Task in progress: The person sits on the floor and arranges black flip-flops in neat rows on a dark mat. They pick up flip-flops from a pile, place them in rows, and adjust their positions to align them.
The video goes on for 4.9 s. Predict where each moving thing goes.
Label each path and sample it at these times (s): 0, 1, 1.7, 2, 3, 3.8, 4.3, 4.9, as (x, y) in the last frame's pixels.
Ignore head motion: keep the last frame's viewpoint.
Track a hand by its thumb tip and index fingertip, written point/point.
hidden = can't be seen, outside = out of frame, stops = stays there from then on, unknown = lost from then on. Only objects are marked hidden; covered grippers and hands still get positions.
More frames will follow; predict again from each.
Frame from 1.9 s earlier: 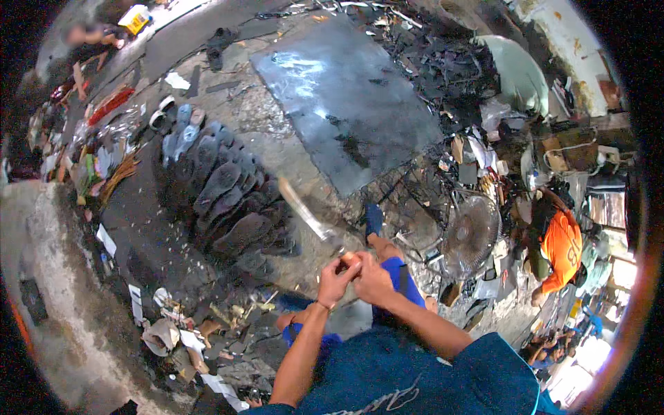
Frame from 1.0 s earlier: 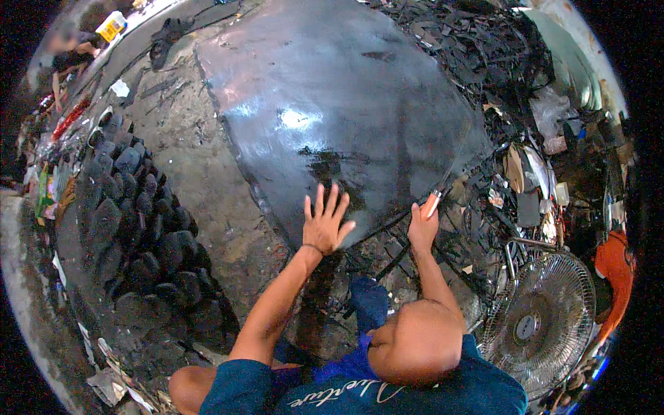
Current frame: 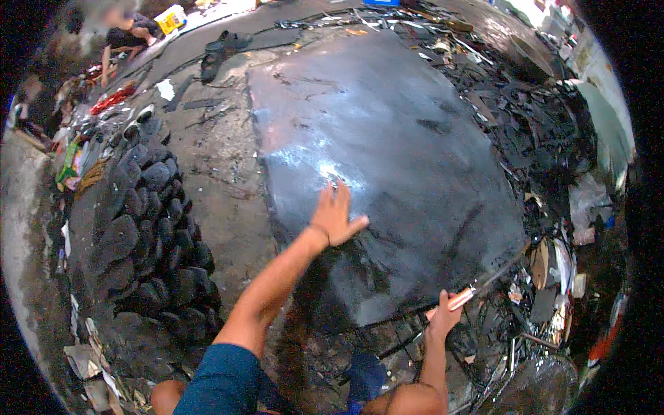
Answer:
long knife with orange handle: (486, 282) (515, 244) (543, 251) (403, 354) (351, 341) hidden hidden (296, 165)
large dark rubber sheet: (379, 171) (385, 161) (396, 178) (401, 196) (395, 209) (390, 177) stops
narrow dark rubber strip: hidden hidden hidden hidden (311, 286) (292, 288) (226, 280) (294, 194)
left hand: (363, 217)/(344, 188) (339, 286)/(330, 284) (357, 318)/(361, 323) (363, 340)/(368, 346) (351, 349)/(351, 357) (288, 363)/(290, 377) (188, 379)/(198, 390) (242, 187)/(246, 191)
right hand: (445, 292)/(451, 292) (482, 248)/(488, 246) (497, 274)/(504, 271) (397, 391)/(403, 379) (351, 365)/(357, 351) (317, 264)/(321, 256) (288, 208)/(293, 206) (295, 179)/(291, 181)

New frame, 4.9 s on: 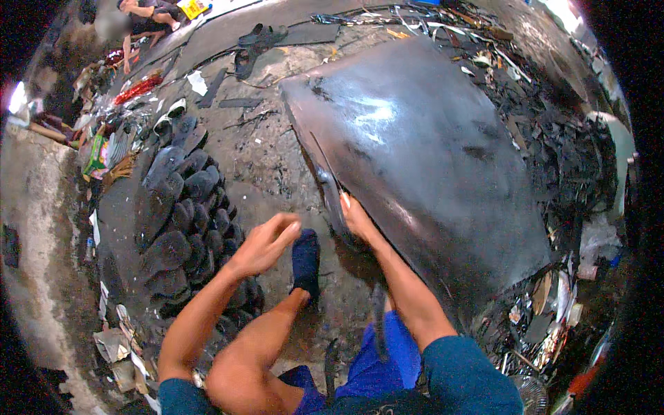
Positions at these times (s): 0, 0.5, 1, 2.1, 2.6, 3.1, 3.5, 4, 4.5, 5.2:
long knife with orange handle: (337, 185) (335, 206) hidden (255, 90) (335, 8) hidden (515, 308) (527, 290) (478, 296) (473, 293)
large dark rubber sheet: (425, 166) (425, 166) (425, 166) (425, 166) (425, 166) (425, 166) (462, 202) (427, 203) (386, 230) (385, 230)
narrow dark rubber strip: (334, 213) (329, 209) (305, 183) (175, 130) (348, 44) hidden hidden hidden hidden hidden
left hand: (296, 226)/(297, 224) (323, 192)/(323, 200) (300, 171)/(303, 180) (141, 160)/(152, 166) (233, 89)/(253, 97) (346, 250)/(331, 262) (396, 228)/(389, 234) (334, 242)/(323, 249) (300, 305)/(297, 300) (300, 326)/(295, 315)
right hand: (336, 199)/(331, 199) (339, 232)/(336, 228) (316, 181)/(317, 181) (248, 99)/(252, 107) (318, 86)/(331, 66) unknown

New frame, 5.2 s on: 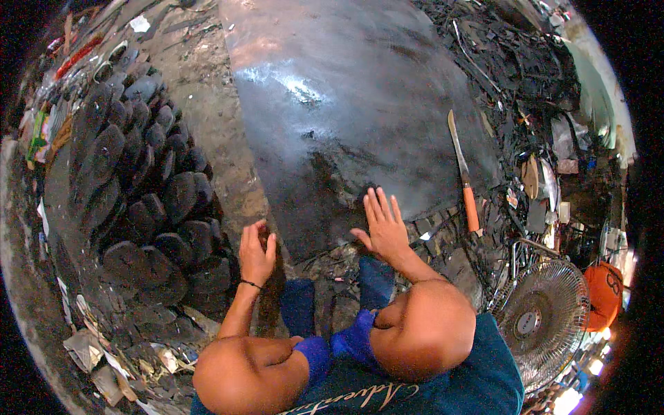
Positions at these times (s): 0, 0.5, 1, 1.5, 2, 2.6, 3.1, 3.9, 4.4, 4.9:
long knife with orange handle: (463, 174) (463, 174) (463, 174) (464, 171) (484, 181) stops
black flip-flop: hidden hidden hidden hidden hidden hidden hidden (118, 274) (99, 272) (113, 240)
left hand: (271, 235)/(263, 221) (321, 242)/(316, 217) (314, 214)/(308, 186) (363, 166)/(352, 131) (340, 164)/(328, 128) (330, 231)/(320, 198) (352, 236)/(347, 201) (215, 254)/(202, 243) (113, 256)/(89, 253) (153, 287)/(118, 270)
right hand: (353, 231)/(364, 196) (320, 196)/(316, 158) (352, 168)/(364, 138) (460, 211)/(473, 199) (474, 216)/(490, 207) (344, 240)/(348, 209) (388, 207)/(401, 183) (419, 181)/(418, 184) (328, 156)/(333, 154) (152, 246)/(89, 203)

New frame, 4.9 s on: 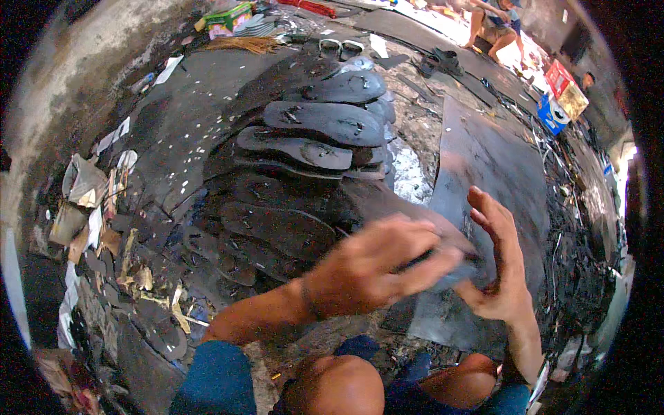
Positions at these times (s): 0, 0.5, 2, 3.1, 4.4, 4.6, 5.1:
large dark rubber sheet: (488, 197) (488, 197) (474, 284) (486, 229) stops
black flip-flop: (399, 218) (515, 259) (481, 293) (426, 316) stops
black flip-flop: (278, 225) hidden hidden hidden (272, 239) (246, 218) (460, 285)
left hand: (417, 283)/(445, 258) (458, 243)/(462, 223) (388, 321)/(381, 315) (392, 306)/(382, 296) (295, 249)/(285, 222) (233, 233)/(212, 201) (423, 269)/(417, 249)
right hand: (461, 265)/(477, 208) (577, 280)/(569, 268) (499, 333)/(497, 328) (456, 325)/(460, 321) (466, 317)/(476, 310) (473, 310)/(484, 299) (490, 298)/(489, 286)

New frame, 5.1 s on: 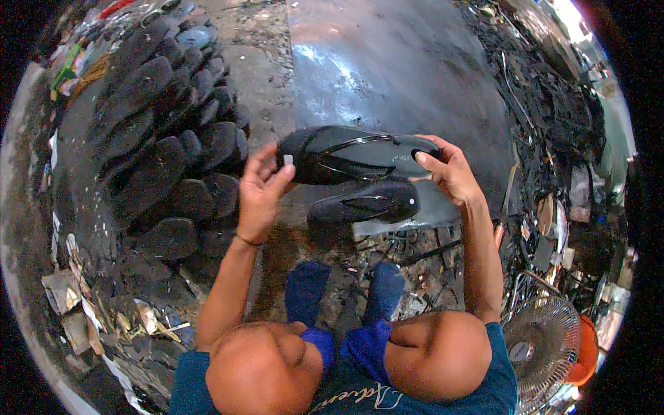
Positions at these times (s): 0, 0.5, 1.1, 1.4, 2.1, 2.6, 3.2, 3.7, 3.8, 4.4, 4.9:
black flip-flop: (358, 156) (360, 175) (352, 171) (357, 174) stops
black flip-flop: (135, 95) (135, 95) (135, 95) (129, 102) (278, 70) (474, 142) (464, 138) (464, 138) (464, 138) (388, 84) (347, 109)
black flip-flop: (148, 182) (148, 182) (148, 182) (148, 182) (148, 182) (150, 196) (348, 134) (352, 137) (356, 137) (349, 138) (349, 138)
left hand: (286, 165)/(274, 146) (312, 183)/(298, 177) (304, 171)/(285, 157) (171, 88)/(148, 70) (177, 198)/(169, 161) (118, 256)/(112, 214) (309, 136)/(295, 129) (311, 146)/(293, 137) (310, 145)/(291, 132) (378, 82)/(381, 60) (302, 113)/(290, 113)
right hand: (414, 153)/(408, 139) (396, 163)/(407, 154) (402, 159)/(422, 145) (410, 146)/(419, 127) (333, 76)/(336, 58) (484, 160)/(495, 153) (395, 123)/(401, 115) (394, 134)/(404, 128) (401, 135)/(415, 126) (452, 112)/(452, 88) (388, 95)/(398, 90)

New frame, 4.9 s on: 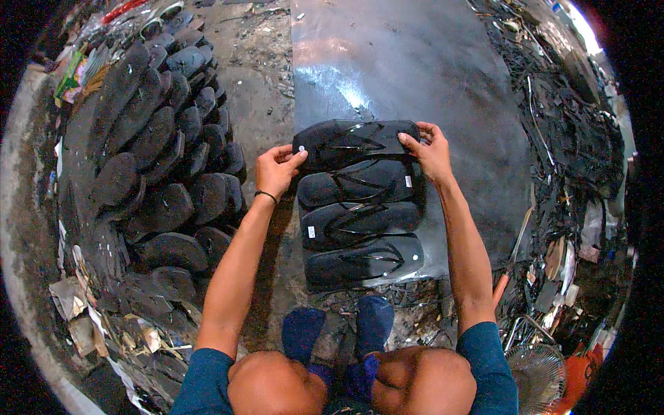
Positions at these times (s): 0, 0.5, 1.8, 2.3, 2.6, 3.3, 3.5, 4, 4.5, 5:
black flip-flop: (110, 107) (110, 107) (93, 101) (55, 103) (71, 50) (354, 106) (352, 105) (332, 111) stops
black flip-flop: (126, 119) (126, 119) (126, 119) (126, 119) (126, 119) (126, 119) (126, 119) (126, 119) (108, 113) (344, 161)
left hand: (305, 151)/(292, 148) (313, 149)/(297, 145) (86, 128)/(80, 116) (54, 129)/(46, 116) (27, 111)/(37, 101) (304, 117)/(292, 115) (306, 116)/(293, 116) (279, 102)/(262, 88) (103, 145)/(83, 119) (151, 171)/(120, 149)
right hand: (402, 133)/(414, 125) (400, 136)/(422, 125) (369, 182)/(373, 153) (107, 165)/(116, 130) (133, 37)/outside (402, 107)/(411, 102) (400, 106)/(409, 101) (420, 106)/(434, 100) (316, 111)/(327, 108) (391, 145)/(396, 129)

